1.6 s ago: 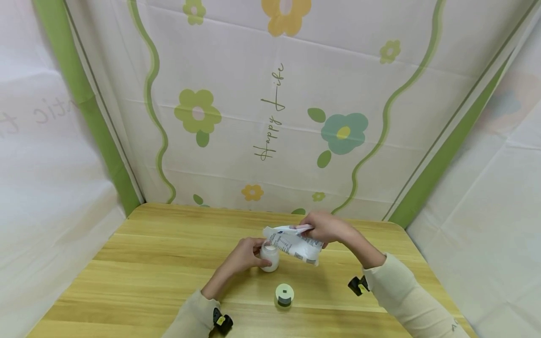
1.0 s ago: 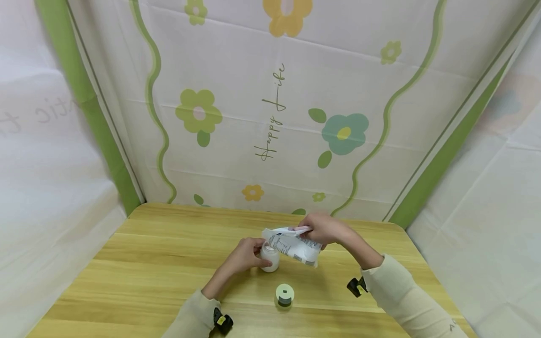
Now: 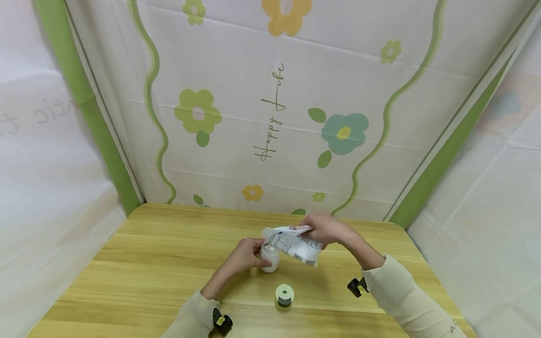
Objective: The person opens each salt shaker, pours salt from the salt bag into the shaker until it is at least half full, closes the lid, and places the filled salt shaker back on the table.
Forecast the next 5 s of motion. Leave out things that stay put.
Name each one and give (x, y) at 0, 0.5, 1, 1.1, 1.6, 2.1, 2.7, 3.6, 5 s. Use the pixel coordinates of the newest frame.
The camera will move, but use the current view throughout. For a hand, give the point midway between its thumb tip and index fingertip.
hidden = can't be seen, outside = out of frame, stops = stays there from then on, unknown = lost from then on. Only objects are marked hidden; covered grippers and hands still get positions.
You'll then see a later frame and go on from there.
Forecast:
right hand: (301, 240) (302, 239) (301, 239) (301, 239) (301, 239) (301, 239) (299, 239) (299, 239) (308, 252)

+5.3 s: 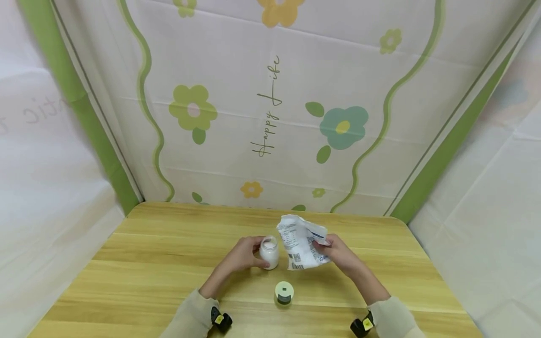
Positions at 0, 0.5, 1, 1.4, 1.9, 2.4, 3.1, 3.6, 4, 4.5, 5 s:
white printed salt bag: (302, 242) (314, 237) (311, 245) (314, 247) (320, 245) (321, 242) (321, 246) (322, 245) (325, 248) stops
right hand: (310, 247) (318, 237) (317, 247) (318, 248) (322, 245) (326, 241) (323, 247) (322, 250) (326, 254) (329, 254) (346, 251)

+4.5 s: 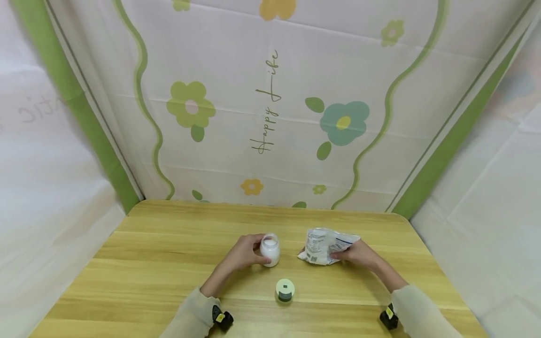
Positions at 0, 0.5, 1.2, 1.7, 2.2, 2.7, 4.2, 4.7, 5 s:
pale green salt shaker lid: (285, 289) (285, 289) (285, 289) (285, 289) (285, 289) (285, 289) (285, 291) (288, 280) (289, 275)
right hand: (330, 251) (347, 248) (363, 263) (348, 272) (329, 276) (308, 284) (284, 295) (286, 283) (287, 278)

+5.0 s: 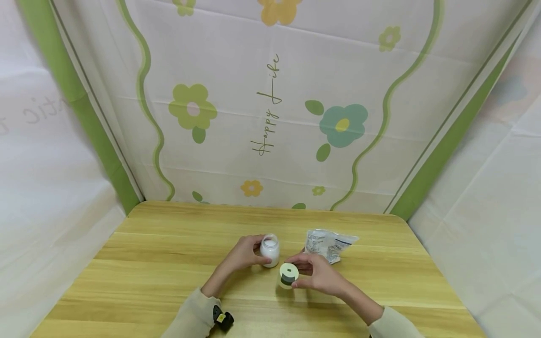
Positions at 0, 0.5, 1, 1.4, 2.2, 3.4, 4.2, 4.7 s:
pale green salt shaker lid: (289, 275) (286, 261) (286, 253) (285, 246) (279, 236) (272, 236) stops
right hand: (287, 278) (284, 264) (285, 256) (283, 249) (278, 238) (271, 236) stops

